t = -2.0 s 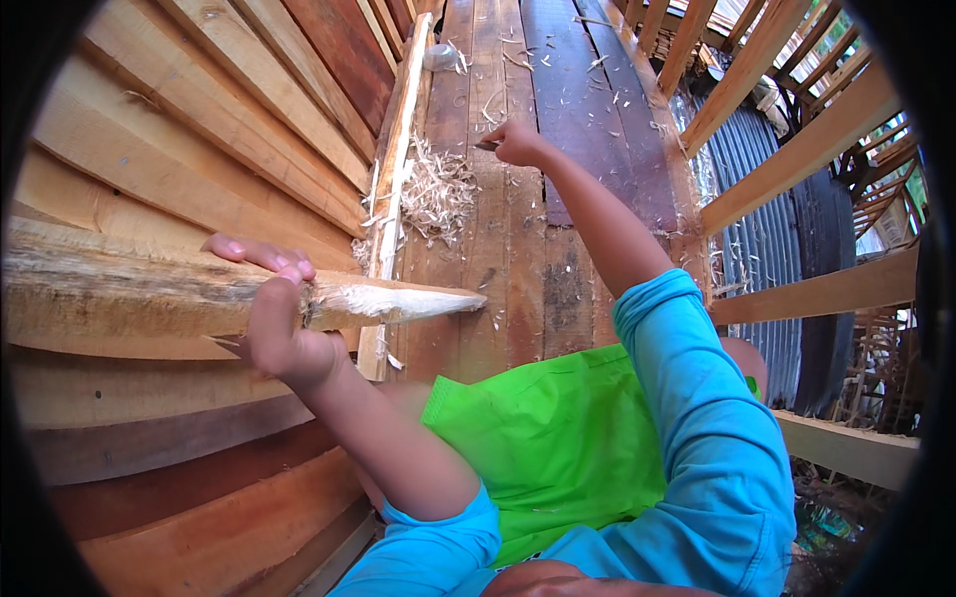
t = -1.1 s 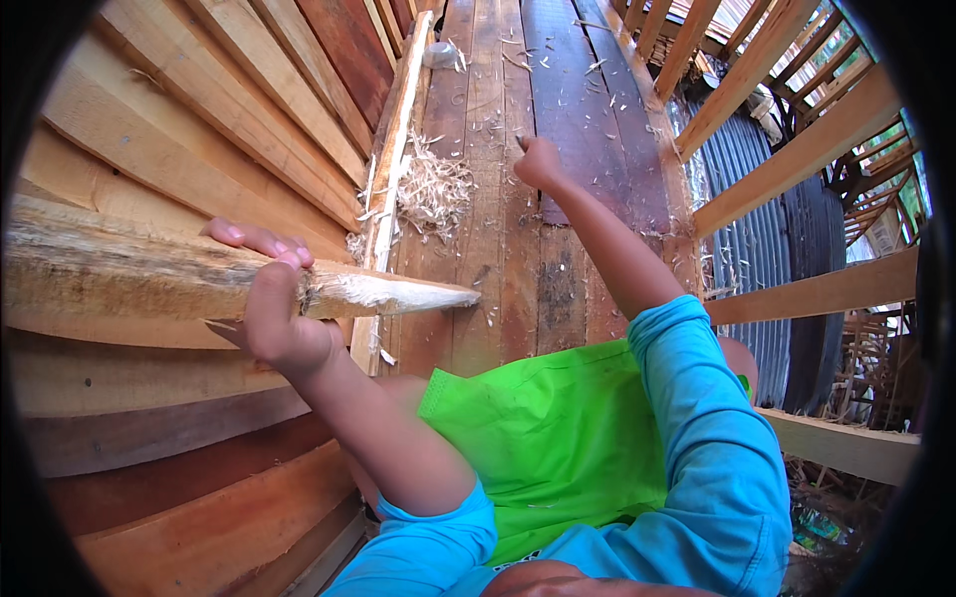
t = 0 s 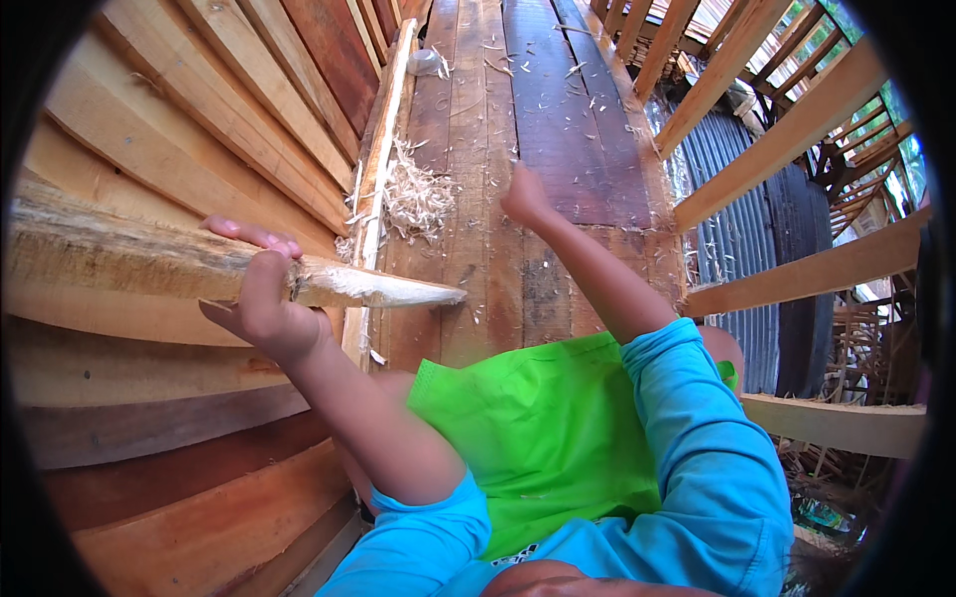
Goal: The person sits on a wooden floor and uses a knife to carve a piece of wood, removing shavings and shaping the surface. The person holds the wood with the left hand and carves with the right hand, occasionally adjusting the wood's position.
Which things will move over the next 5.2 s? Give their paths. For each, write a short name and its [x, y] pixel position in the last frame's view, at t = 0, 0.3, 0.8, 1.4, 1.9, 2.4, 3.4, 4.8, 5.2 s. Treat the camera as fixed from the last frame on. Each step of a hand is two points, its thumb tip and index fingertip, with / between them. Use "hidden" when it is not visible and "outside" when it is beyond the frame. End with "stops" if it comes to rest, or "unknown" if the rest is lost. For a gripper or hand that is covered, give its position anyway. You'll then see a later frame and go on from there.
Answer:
long wooden stick with carved tip: [239, 269] [232, 258] [229, 257] [238, 253] [237, 257] [254, 237] [262, 256] [262, 262] [266, 264]
carving knife: [512, 158] [483, 207] [547, 185] [603, 196] [645, 229] [611, 223] [588, 254] [564, 287] [521, 286]
left hand: [268, 251]/[236, 216] [274, 239]/[237, 206] [264, 237]/[234, 212] [265, 232]/[234, 211] [262, 236]/[233, 213] [282, 218]/[254, 193] [259, 228]/[229, 202] [257, 234]/[230, 214] [260, 232]/[232, 213]
right hand: [508, 193]/[506, 175] [494, 223]/[494, 202] [551, 220]/[551, 206] [586, 226]/[595, 211] [600, 242]/[629, 238] [586, 236]/[620, 228] [585, 285]/[601, 272] [534, 315]/[555, 284] [518, 320]/[536, 295]

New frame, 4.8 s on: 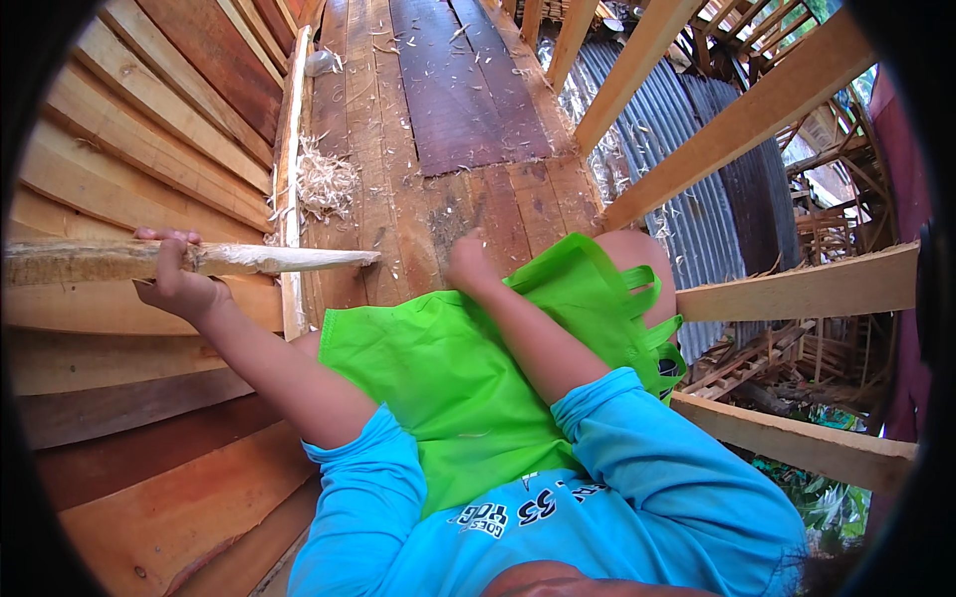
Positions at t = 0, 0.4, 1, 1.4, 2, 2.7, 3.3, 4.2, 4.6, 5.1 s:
carving knife: [478, 231] [436, 240] [462, 152] [495, 220] [461, 171] [500, 183] [495, 151] [448, 246] [438, 236] [451, 219]
right hand: [453, 264]/[469, 231] [440, 272]/[454, 245] [474, 166]/[468, 157] [508, 204]/[495, 199] [490, 166]/[480, 156] [513, 183]/[499, 176] [520, 160]/[512, 151] [468, 217]/[458, 211] [455, 217]/[445, 212] [466, 198]/[458, 194]

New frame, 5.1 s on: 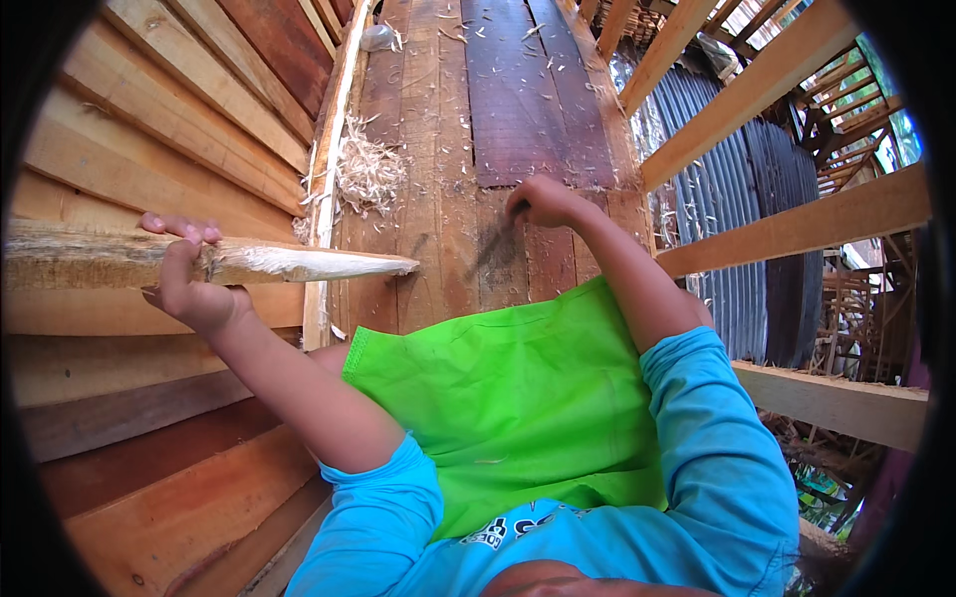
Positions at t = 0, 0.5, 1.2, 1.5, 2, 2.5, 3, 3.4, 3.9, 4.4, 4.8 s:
long wooden stick with carved tip: [206, 260] [201, 257] [173, 254] [168, 249] [168, 247] [167, 252] [171, 247] [170, 256] [175, 254] [177, 251] [180, 260]
carving knife: [500, 234] [508, 139] [496, 146] [444, 186] [464, 177] [433, 218] [451, 186] [462, 158] [454, 152] [491, 123] [505, 98]
right hand: [519, 215]/[512, 209] [537, 166]/[535, 161] [497, 179]/[502, 155] [446, 209]/[449, 194] [449, 208]/[448, 190] [443, 232]/[446, 205] [445, 219]/[447, 203] [464, 185]/[467, 169] [449, 170]/[450, 162] [488, 157]/[492, 139] [509, 123]/[513, 112]

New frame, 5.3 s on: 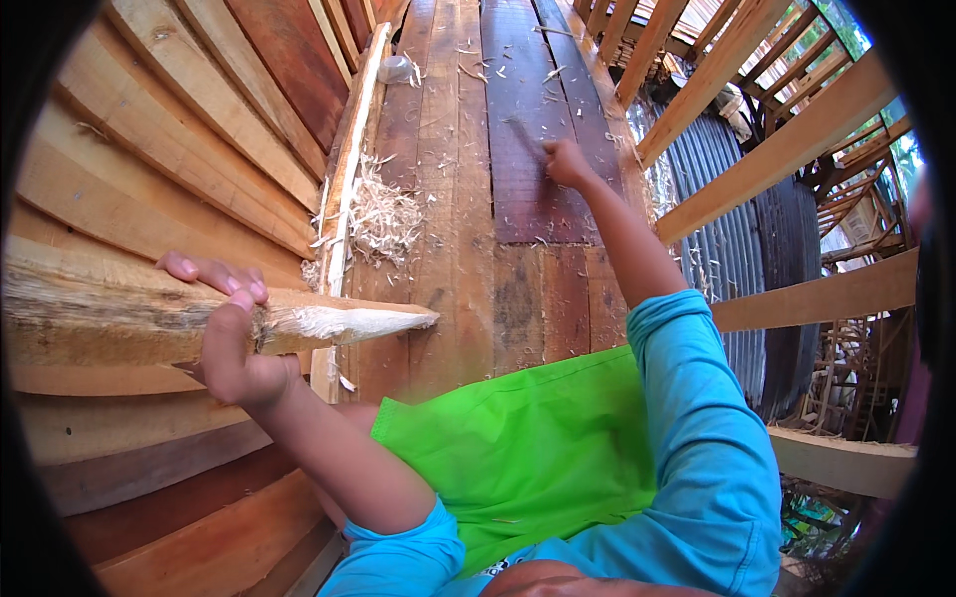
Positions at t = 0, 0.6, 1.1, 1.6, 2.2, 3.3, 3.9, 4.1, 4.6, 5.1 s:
long wooden stick with carved tip: [217, 316] [220, 299] [203, 297] [180, 323] [232, 259] [235, 267] [208, 276] [205, 261] [168, 302] [225, 272]
carving knife: [530, 145] [579, 151] [490, 183] [451, 203] [472, 274] [473, 270] [475, 268] [463, 265] [438, 274] [490, 266]
left hand: [231, 303]/[192, 258] [248, 280]/[206, 236] [242, 277]/[205, 239] [219, 296]/[180, 266] [310, 219]/[285, 228] [274, 234]/[228, 237] [285, 232]/[235, 240] [299, 243]/[262, 238] [286, 254]/[273, 261] [311, 236]/[303, 243]
right hand: [554, 160]/[548, 150] [561, 168]/[563, 156] [484, 215]/[479, 201] [462, 226]/[468, 227] [481, 288]/[482, 290] [469, 279]/[469, 290] [480, 278]/[484, 286] [472, 275]/[474, 286] [456, 282]/[461, 286] [477, 287]/[479, 290]

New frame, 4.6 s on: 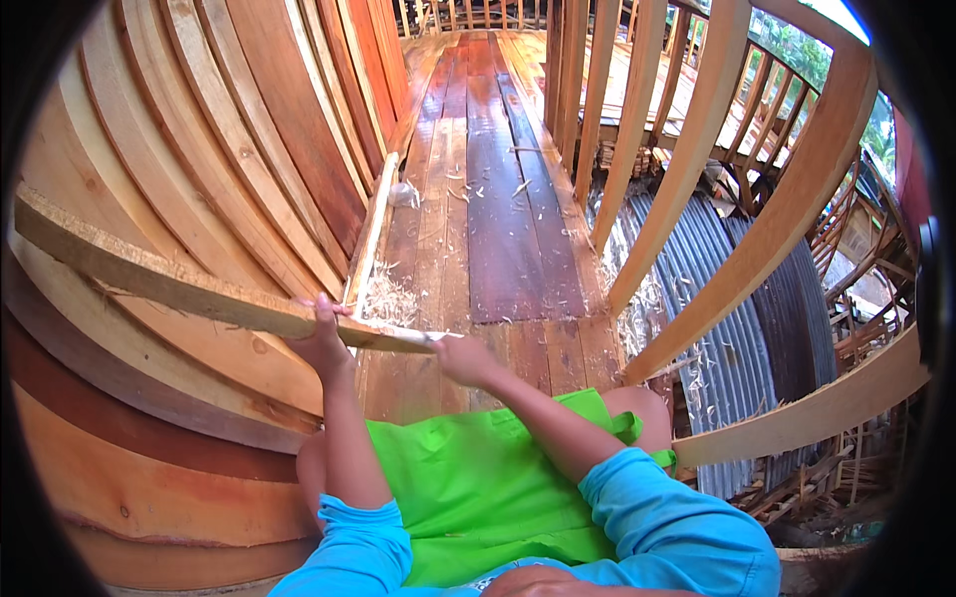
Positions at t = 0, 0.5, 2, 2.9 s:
long wooden stick with carved tip: [246, 307] [288, 295] [304, 310] [301, 313]
carving knife: [426, 340] [468, 337] [429, 331] [430, 334]
left hand: [322, 295]/[314, 300] [337, 284]/[332, 290] [326, 274]/[305, 286] [314, 276]/[295, 288]
right hand: [438, 345]/[445, 351] [458, 353]/[461, 358] [441, 337]/[445, 349] [434, 341]/[442, 350]

